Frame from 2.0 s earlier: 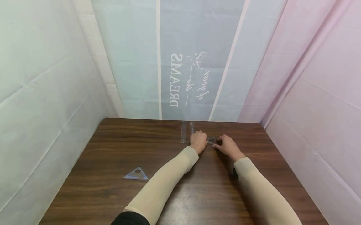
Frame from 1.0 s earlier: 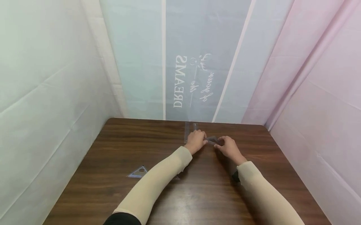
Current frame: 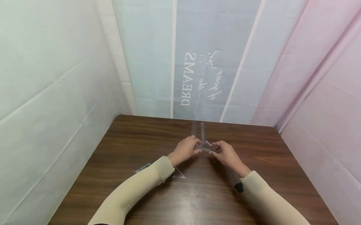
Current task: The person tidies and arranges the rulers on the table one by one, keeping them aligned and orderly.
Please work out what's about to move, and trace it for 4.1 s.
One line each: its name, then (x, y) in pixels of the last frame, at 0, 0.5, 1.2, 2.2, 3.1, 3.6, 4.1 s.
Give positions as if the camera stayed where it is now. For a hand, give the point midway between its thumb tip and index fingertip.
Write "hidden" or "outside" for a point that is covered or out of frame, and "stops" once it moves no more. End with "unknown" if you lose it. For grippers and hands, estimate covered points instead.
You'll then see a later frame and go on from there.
clear triangular set square: (206, 147) (203, 152) (201, 161) (202, 169) (203, 172) stops
left hand: (204, 149) (201, 155) (199, 164) (200, 172) (200, 175) stops
right hand: (214, 151) (211, 156) (210, 164) (211, 173) (212, 176) stops

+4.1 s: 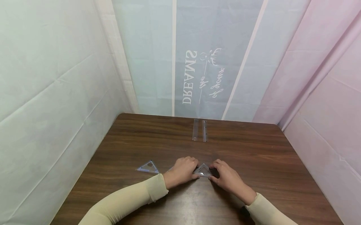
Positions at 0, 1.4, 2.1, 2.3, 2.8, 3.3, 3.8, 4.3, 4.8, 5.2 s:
left hand: (201, 174) (203, 168) (198, 146) (196, 139) (194, 131) (196, 128) (195, 128) stops
right hand: (213, 176) (211, 172) (205, 156) (204, 151) (201, 143) (199, 138) stops

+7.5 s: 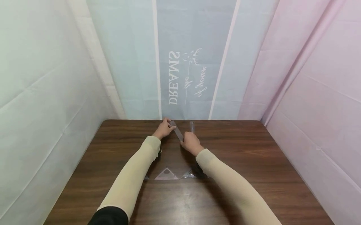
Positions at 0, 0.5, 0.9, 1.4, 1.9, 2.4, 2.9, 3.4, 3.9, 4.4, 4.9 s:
frosted translucent straight ruler: (177, 131) (175, 129) (176, 130) (178, 132) (182, 136) (186, 138) (189, 140) (191, 145) (195, 146) (201, 148) (205, 152)
left hand: (175, 124) (172, 122) (171, 120) (174, 122) (179, 124) (185, 128) (188, 132) (191, 136) (195, 138) (201, 139) (206, 143)
right hand: (185, 142) (184, 141) (184, 140) (187, 144) (191, 148) (195, 150) (197, 153) (199, 158) (203, 160) (208, 161) (212, 165)

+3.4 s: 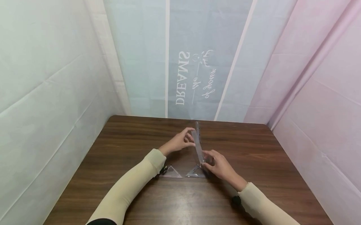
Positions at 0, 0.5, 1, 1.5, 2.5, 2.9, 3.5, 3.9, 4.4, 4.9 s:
frosted translucent straight ruler: (198, 147) (203, 145) (208, 145) (213, 150) (211, 161) (212, 157) stops
left hand: (198, 138) (202, 140) (208, 141) (213, 145) (213, 153) stops
right hand: (205, 160) (210, 162) (215, 163) (219, 168) (219, 176) stops

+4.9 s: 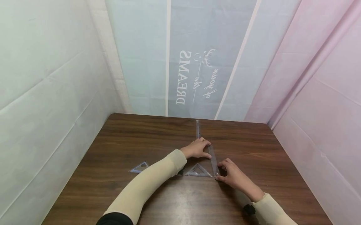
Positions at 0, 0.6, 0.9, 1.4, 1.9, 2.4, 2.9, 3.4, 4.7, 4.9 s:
frosted translucent straight ruler: (214, 161) (214, 169) stops
clear bluish straight ruler: (198, 129) (198, 129) (198, 129) (198, 129) (198, 129) (198, 131) (198, 131) (196, 131) (191, 131) (191, 130)
left hand: (215, 152) (212, 151) (208, 148) (197, 140) (193, 134) (193, 130) (193, 128) (192, 129) (188, 126) (188, 125)
right hand: (220, 175) (218, 168) (215, 160) (207, 150) (203, 144) stops

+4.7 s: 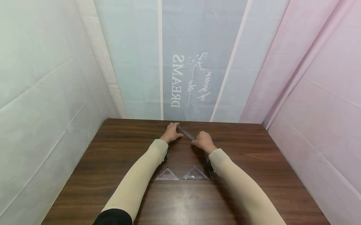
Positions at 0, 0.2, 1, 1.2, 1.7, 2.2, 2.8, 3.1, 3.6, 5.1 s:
clear bluish straight ruler: (187, 134) (186, 133) (185, 135) (185, 136) (186, 135) (186, 136) (188, 140) (190, 142) (195, 146) (207, 156)
left hand: (183, 129) (183, 128) (182, 130) (182, 130) (183, 128) (183, 128) (186, 131) (188, 134) (193, 136) (207, 145)
right hand: (197, 145) (197, 144) (195, 144) (195, 145) (195, 145) (194, 146) (196, 149) (196, 152) (202, 156) (214, 168)

